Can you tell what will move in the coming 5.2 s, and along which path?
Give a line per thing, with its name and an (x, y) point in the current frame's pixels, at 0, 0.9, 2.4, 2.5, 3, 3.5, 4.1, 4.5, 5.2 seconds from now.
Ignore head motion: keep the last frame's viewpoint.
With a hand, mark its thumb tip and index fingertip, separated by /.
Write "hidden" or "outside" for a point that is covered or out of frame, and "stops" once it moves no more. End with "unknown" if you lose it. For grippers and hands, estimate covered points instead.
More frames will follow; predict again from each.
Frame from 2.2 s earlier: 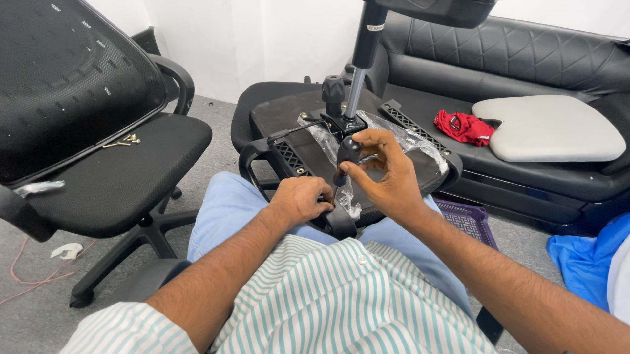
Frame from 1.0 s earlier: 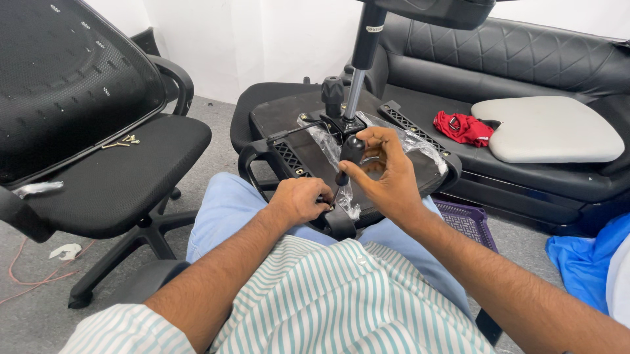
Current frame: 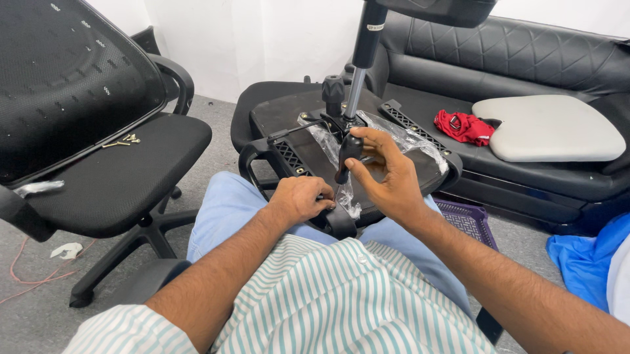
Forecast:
left hand: (333, 207)/(328, 202) (331, 210)/(327, 202) (325, 210)/(325, 203) (324, 209)/(326, 204) (324, 206)/(326, 201) (324, 208)/(326, 201) (325, 206)/(326, 203) (320, 202)/(327, 200) (326, 205)/(327, 201)
right hand: (348, 165)/(354, 131) (346, 170)/(355, 139) (352, 170)/(355, 140) (348, 171)/(355, 140) (349, 167)/(359, 142) (348, 167)/(360, 142) (356, 165)/(360, 139) (348, 171)/(360, 141) (347, 172)/(351, 140)

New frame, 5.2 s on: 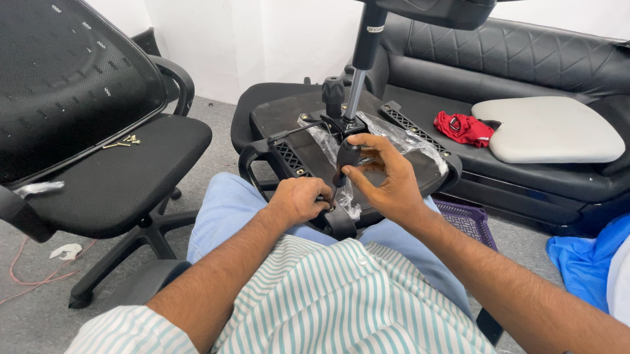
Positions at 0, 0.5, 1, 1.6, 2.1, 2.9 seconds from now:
right hand: (347, 173)/(351, 141) (353, 173)/(358, 139) (350, 169)/(353, 137) (345, 172)/(346, 137) (347, 170)/(347, 136) (355, 163)/(361, 133)

